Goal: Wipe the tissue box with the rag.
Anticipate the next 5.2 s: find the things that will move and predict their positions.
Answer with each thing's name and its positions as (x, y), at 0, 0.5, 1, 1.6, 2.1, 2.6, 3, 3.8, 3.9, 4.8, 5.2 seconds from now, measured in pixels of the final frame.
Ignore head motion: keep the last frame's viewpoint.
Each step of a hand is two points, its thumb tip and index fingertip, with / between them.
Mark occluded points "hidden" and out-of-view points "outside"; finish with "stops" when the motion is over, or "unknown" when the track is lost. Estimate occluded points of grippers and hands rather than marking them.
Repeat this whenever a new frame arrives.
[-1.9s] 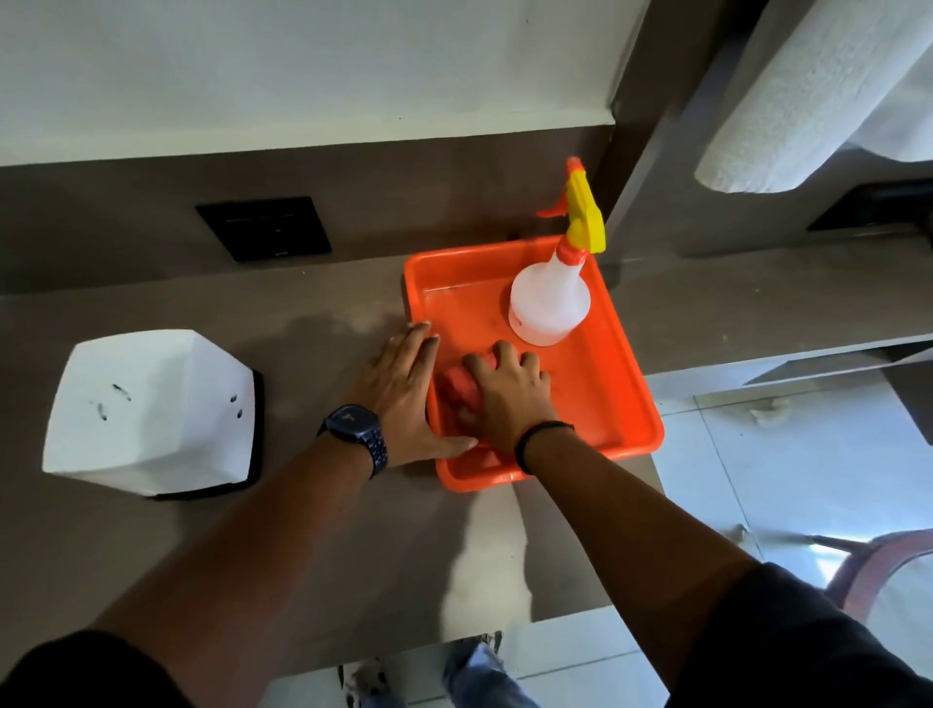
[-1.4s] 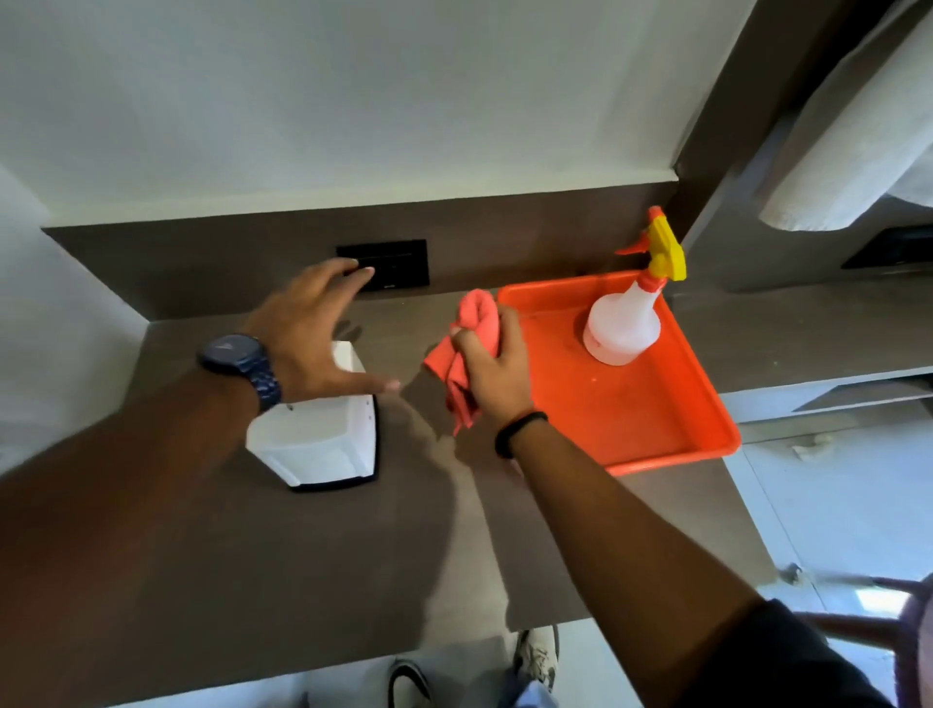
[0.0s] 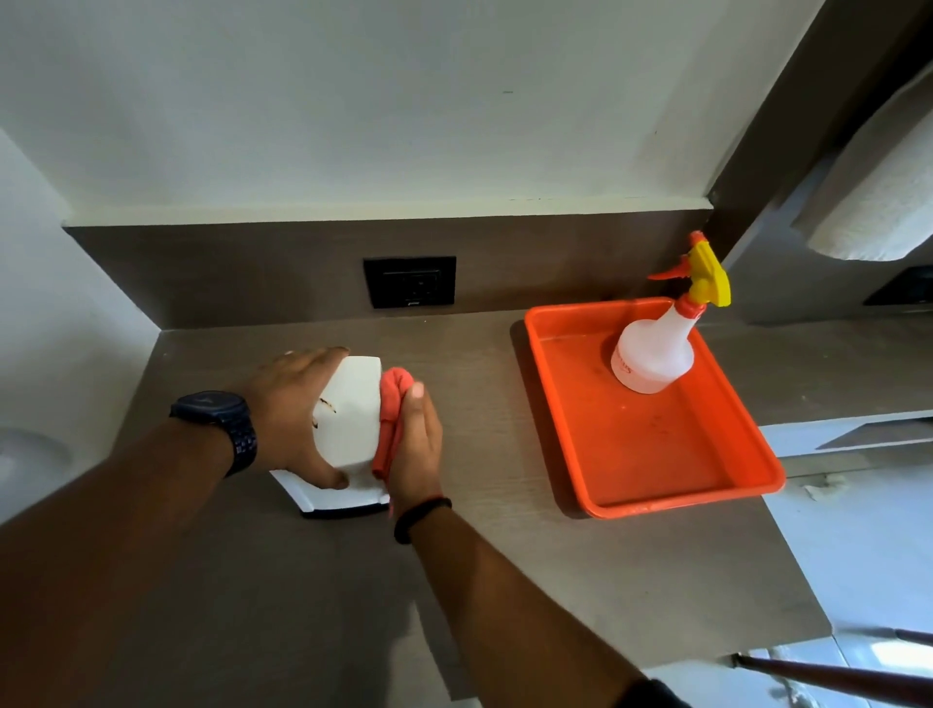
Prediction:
pink-red rag: (391, 413) (394, 444) (395, 421) (391, 410) (380, 390) (384, 407) (391, 460) (321, 395) (320, 406) (360, 391) (344, 393)
white tissue box with black base: (341, 435) (341, 435) (341, 435) (341, 435) (341, 435) (341, 435) (341, 435) (342, 466) (345, 458) (350, 442) (346, 441)
left hand: (348, 489)/(351, 352) (350, 489)/(350, 349) (350, 484)/(347, 344) (348, 485)/(343, 346) (346, 488)/(351, 360) (342, 493)/(345, 360) (352, 491)/(330, 351) (386, 486)/(240, 353) (385, 479)/(252, 355) (389, 468)/(250, 360) (389, 465)/(250, 381)
right hand: (401, 373)/(373, 381) (407, 404)/(386, 401) (404, 379)/(386, 382) (391, 366)/(380, 377) (365, 364)/(382, 335) (365, 374)/(386, 333) (382, 408)/(371, 418) (299, 418)/(314, 371) (303, 433)/(315, 383) (347, 389)/(358, 358) (326, 396)/(334, 372)

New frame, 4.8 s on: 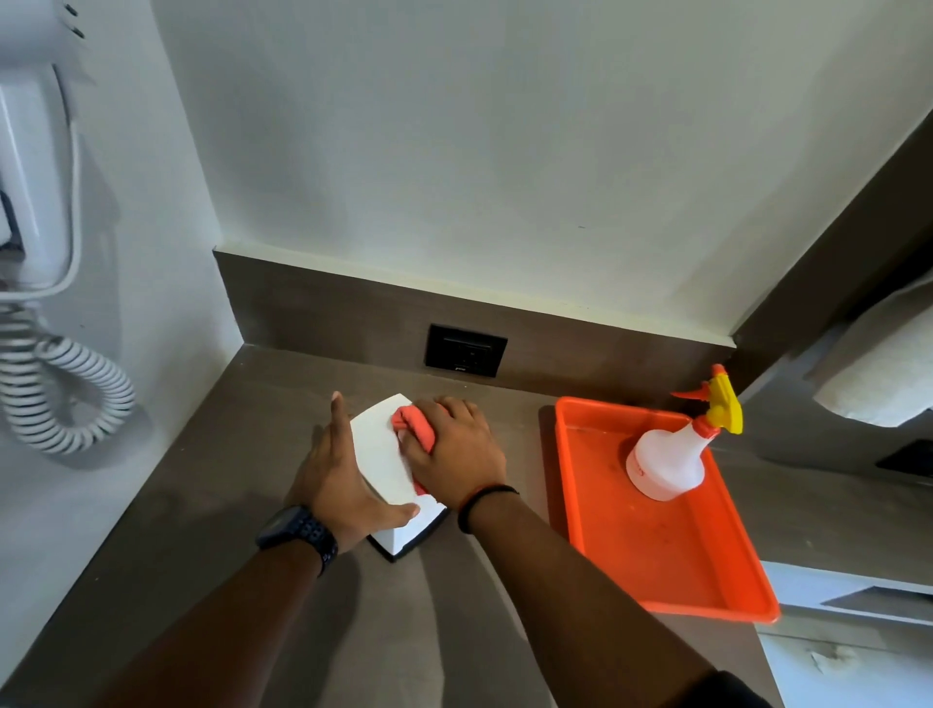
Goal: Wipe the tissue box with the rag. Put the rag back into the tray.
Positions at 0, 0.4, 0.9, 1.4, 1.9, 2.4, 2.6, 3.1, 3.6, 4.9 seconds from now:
pink-red rag: (414, 432) (400, 431) (511, 463) (502, 484) (438, 468) (435, 461) (437, 456) (433, 454) (422, 504) (427, 505)
left hand: (420, 506)/(334, 386) (420, 503)/(327, 403) (415, 505)/(432, 395) (466, 481)/(381, 377) (394, 527)/(428, 402) (396, 525)/(425, 413) (395, 522)/(425, 403) (395, 523)/(425, 406) (401, 524)/(427, 398) (401, 522)/(420, 397)
right hand: (402, 429)/(414, 404) (384, 430)/(392, 411) (526, 419)/(521, 420) (509, 432)/(508, 436) (438, 428)/(429, 432) (441, 422)/(426, 429) (446, 417)/(439, 415) (438, 414)/(425, 417) (441, 453)/(426, 453) (448, 457)/(429, 461)

